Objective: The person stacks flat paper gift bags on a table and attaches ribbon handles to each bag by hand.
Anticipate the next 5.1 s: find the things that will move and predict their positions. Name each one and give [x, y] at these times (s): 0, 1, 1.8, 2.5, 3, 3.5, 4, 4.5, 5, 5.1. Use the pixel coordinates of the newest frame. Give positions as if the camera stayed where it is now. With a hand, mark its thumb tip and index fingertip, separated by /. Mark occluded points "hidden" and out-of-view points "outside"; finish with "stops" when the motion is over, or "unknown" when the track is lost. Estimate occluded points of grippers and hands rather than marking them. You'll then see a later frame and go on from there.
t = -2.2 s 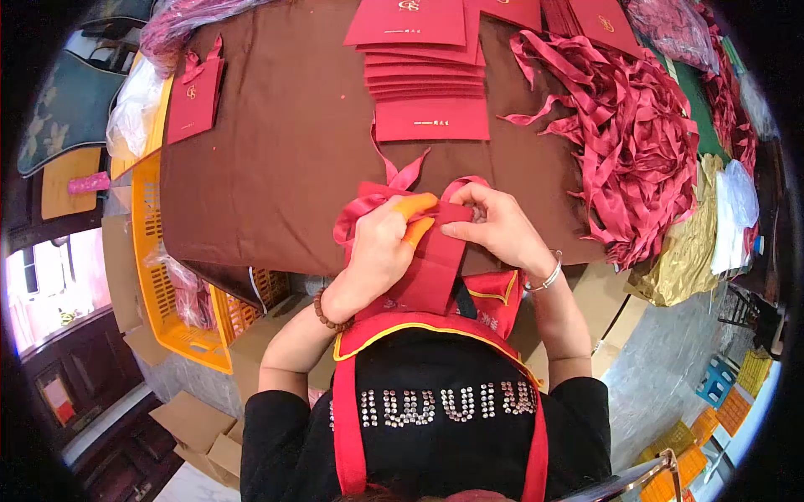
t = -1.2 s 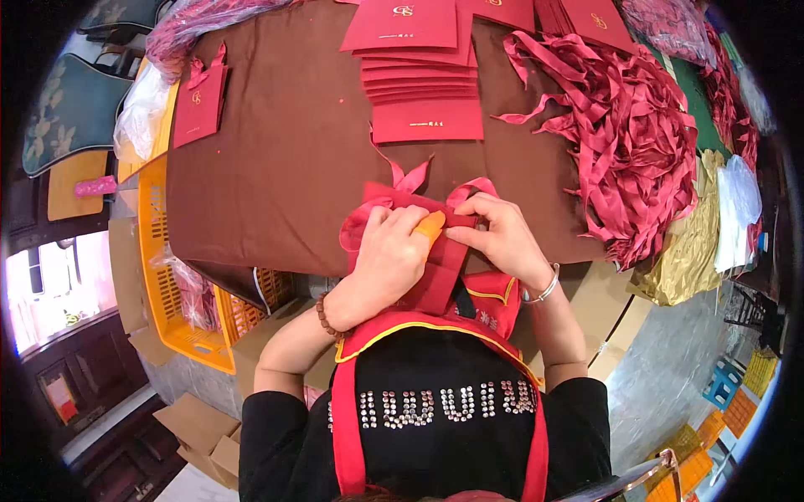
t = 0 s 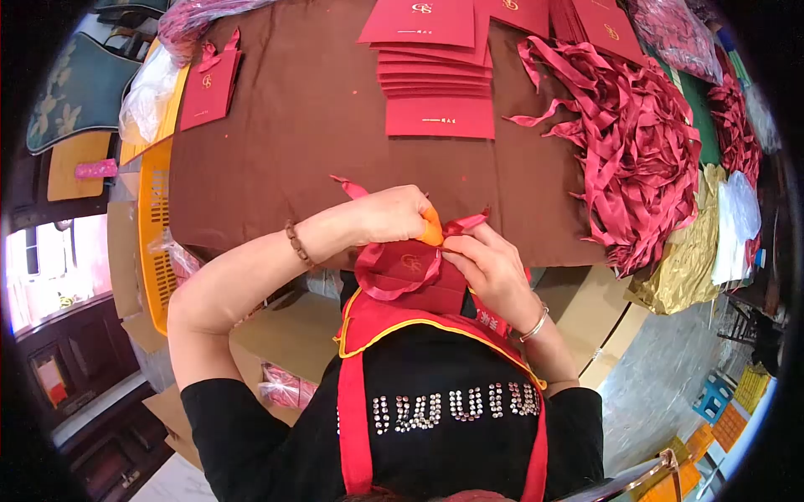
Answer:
red paper gift bag: [417, 270] [405, 266] [391, 270] [389, 210] [132, 128] [199, 86] stops
red satin ribbon: [392, 289] [388, 251] [419, 202] [423, 171] [134, 98] [199, 55] stops
red paper gift bag: [418, 18] [418, 18] [418, 18] [418, 18] [418, 18] [418, 18] [418, 18] [431, 15] [505, 172] [507, 186]
left hand: [425, 238]/[424, 243] [400, 190]/[396, 179] [426, 145]/[428, 156] [345, 229]/[354, 172] [144, 138]/[135, 109] [224, 84]/[213, 70] [365, 24]/[352, 17] [388, 35]/[373, 7] [487, 77]/[492, 51] [547, 68]/[559, 42]
right hand: [452, 258]/[451, 244] [443, 265]/[446, 251] [427, 285]/[428, 244] [441, 230]/[466, 169] [450, 204]/[447, 185] [472, 161]/[473, 148] [478, 73]/[481, 52] [492, 129]/[490, 115] [526, 174]/[563, 141] [523, 192]/[580, 159]

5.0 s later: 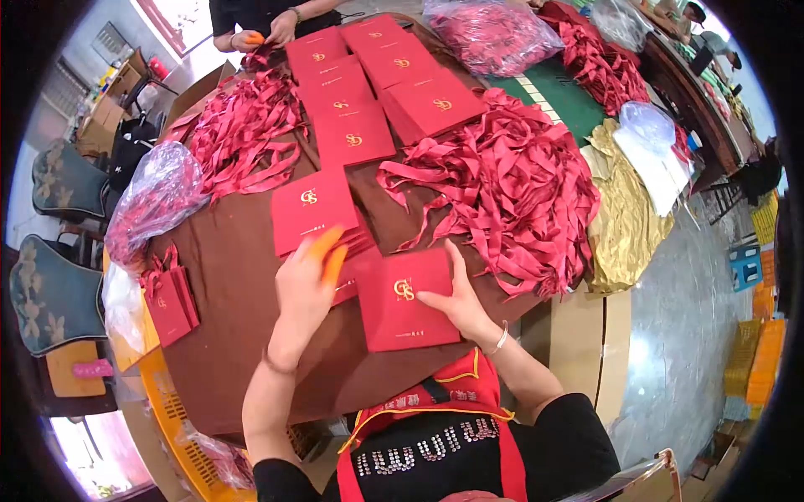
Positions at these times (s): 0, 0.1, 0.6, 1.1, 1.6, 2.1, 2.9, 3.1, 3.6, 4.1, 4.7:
red paper gift bag: [408, 299] [415, 307] [418, 309] [390, 331] [384, 352] [383, 373] [384, 378] [383, 378] [382, 380] [387, 382] [388, 387]
red satin ribbon: hidden [408, 173] [396, 222] [256, 324] [247, 351] [269, 339] [277, 336] [279, 335] [279, 336] [282, 337] [286, 337]
left hand: [349, 251]/[343, 229] [396, 197]/[394, 168] [370, 242]/[359, 238] [255, 351]/[241, 330] [299, 324]/[297, 318] [334, 358]/[333, 347] [351, 370]/[351, 358] [353, 374]/[353, 361] [340, 364]/[339, 357] [357, 371]/[353, 367] [367, 388]/[363, 373]
right hand: [420, 295]/[441, 243] [428, 306]/[459, 250] [420, 295]/[424, 263] [384, 318]/[382, 284] [378, 340]/[375, 312] [376, 348]/[369, 335] [377, 355]/[368, 343] [378, 356]/[367, 343] [383, 360]/[370, 351] [383, 362]/[368, 352] [383, 372]/[370, 362]

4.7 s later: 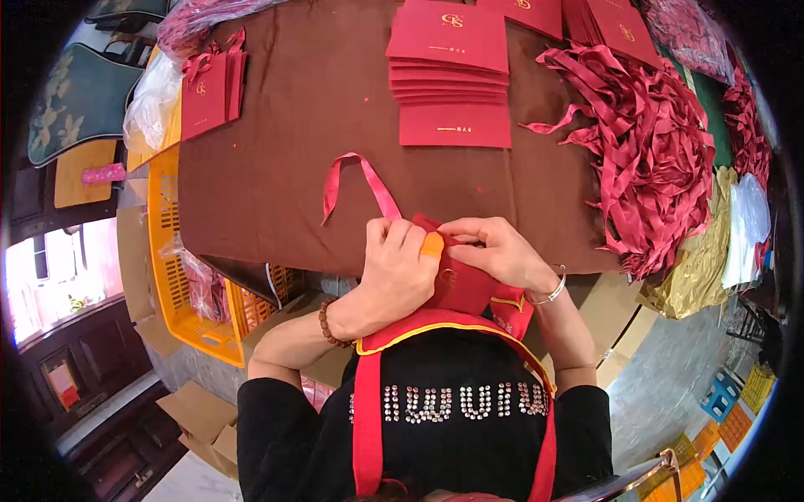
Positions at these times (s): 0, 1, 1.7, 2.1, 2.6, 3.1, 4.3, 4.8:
red paper gift bag: [448, 272] [417, 292] [418, 286] [434, 276] [432, 279] [444, 278] [437, 278] [438, 275]
red satin ribbon: [353, 157] [350, 163] [390, 279] [379, 240] [362, 243] [365, 265] [407, 237] [360, 238]
left hand: [423, 262]/[432, 242] [410, 257]/[425, 256] [430, 204]/[449, 179] [332, 209]/[330, 181] [265, 240]/[271, 224] [317, 279]/[327, 243] [385, 250]/[408, 222] [424, 262]/[427, 240]
right hand: [453, 252]/[439, 232] [435, 285]/[434, 268] [436, 287]/[427, 267] [470, 261]/[475, 230] [474, 277]/[482, 249] [481, 286]/[494, 266] [471, 267]/[472, 254] [465, 270]/[467, 251]

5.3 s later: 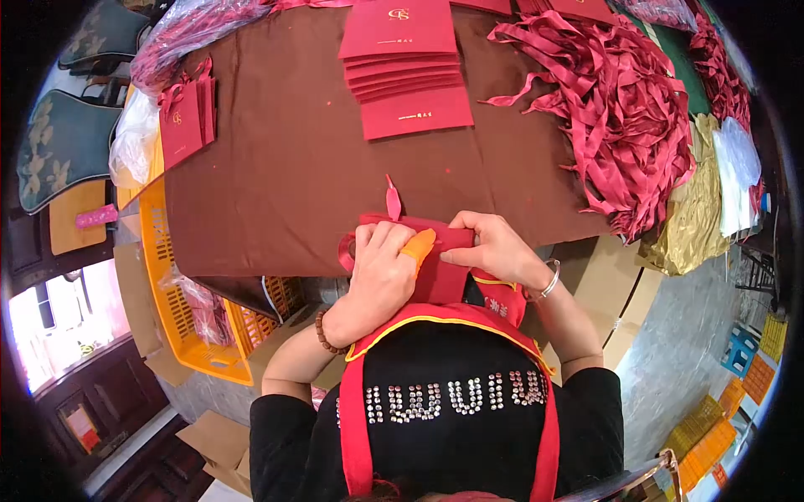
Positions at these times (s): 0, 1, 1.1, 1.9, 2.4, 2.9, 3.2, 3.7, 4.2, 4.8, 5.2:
red paper gift bag: [425, 261] [425, 263] [425, 264] [416, 279] [420, 275] [393, 285] [386, 296] [383, 298] [384, 275] [381, 252] [373, 193]
red satin ribbon: [347, 250] [352, 252] [353, 251] [415, 264] [405, 253] [379, 296] [386, 290] [400, 271] [368, 297] [384, 212] [376, 104]
left hand: [417, 256]/[425, 236] [421, 265]/[427, 248] [423, 264]/[430, 248] [421, 279]/[417, 247] [415, 265]/[411, 251] [394, 268]/[397, 265] [399, 253]/[396, 258] [393, 207]/[389, 210] [381, 203]/[383, 212] [302, 115]/[311, 100] [365, 164]/[383, 138]
right hand: [447, 257]/[447, 242] [445, 264]/[447, 242] [446, 264]/[449, 242] [444, 275]/[442, 259] [436, 272]/[431, 257] [419, 287]/[412, 271] [414, 291]/[412, 266] [419, 293]/[419, 276] [423, 272]/[428, 254] [419, 246]/[427, 211] [424, 172]/[444, 127]

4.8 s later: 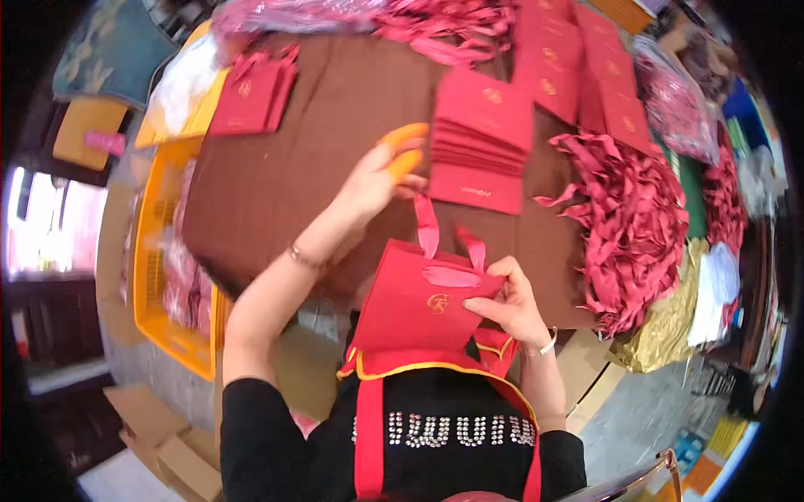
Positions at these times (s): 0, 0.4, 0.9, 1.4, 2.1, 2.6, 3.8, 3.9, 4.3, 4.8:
red paper gift bag: [427, 301] [435, 249] [463, 248] [477, 265] [477, 265] [460, 245] [434, 303] [433, 305] [432, 308] [434, 311]
red satin ribbon: [446, 270] [467, 176] [478, 195] [486, 205] [486, 205] [437, 182] [423, 229] stops
red satin ribbon: hidden [580, 196] [561, 199] [539, 326] [383, 274] [337, 289] [331, 299] [329, 299] [332, 303] [335, 304]
left hand: [403, 157]/[408, 144] [438, 222]/[455, 204] [427, 267]/[430, 229] [450, 313]/[467, 292] [400, 251]/[406, 233] [421, 235]/[424, 218] [399, 271]/[402, 257] [395, 272]/[398, 259] [403, 280]/[405, 268] [410, 286]/[411, 278]
right hand: [461, 306]/[477, 279] [481, 246]/[505, 213] [556, 207]/[557, 195] [447, 319]/[438, 299] [437, 256]/[436, 230] [470, 220]/[475, 203] [445, 277]/[435, 263] [445, 277]/[435, 264] [445, 277]/[434, 265] [440, 290]/[431, 274]

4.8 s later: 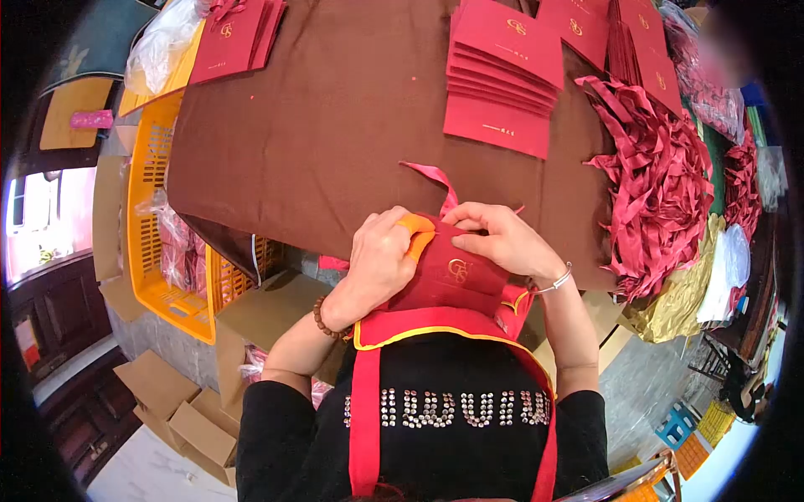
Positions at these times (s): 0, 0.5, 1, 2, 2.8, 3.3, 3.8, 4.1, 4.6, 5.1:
red paper gift bag: [450, 267] [451, 268] [450, 276] [452, 279] [494, 303] [484, 297] [462, 282] stops
red satin ribbon: [440, 177] [444, 179] [442, 184] [449, 187] [512, 226] [505, 200] [480, 198] stops
red satin ribbon: [334, 262] [335, 265] [337, 267] [337, 271] hidden hidden [345, 276] stops
left hand: [421, 236]/[423, 228] [423, 236]/[425, 227] [423, 258]/[429, 243] [427, 251]/[429, 241] [447, 244]/[453, 237] [424, 249]/[429, 234] [431, 245]/[435, 236] [433, 243]/[435, 235] [433, 243]/[437, 236] [430, 242]/[435, 226]
right hand: [457, 241]/[445, 223] [460, 242]/[444, 225] [456, 251]/[443, 235] [458, 251]/[442, 236] [452, 258]/[449, 241] [463, 251]/[454, 232] [462, 248]/[449, 232] [464, 248]/[450, 229] [466, 251]/[449, 230] [470, 243]/[457, 230]

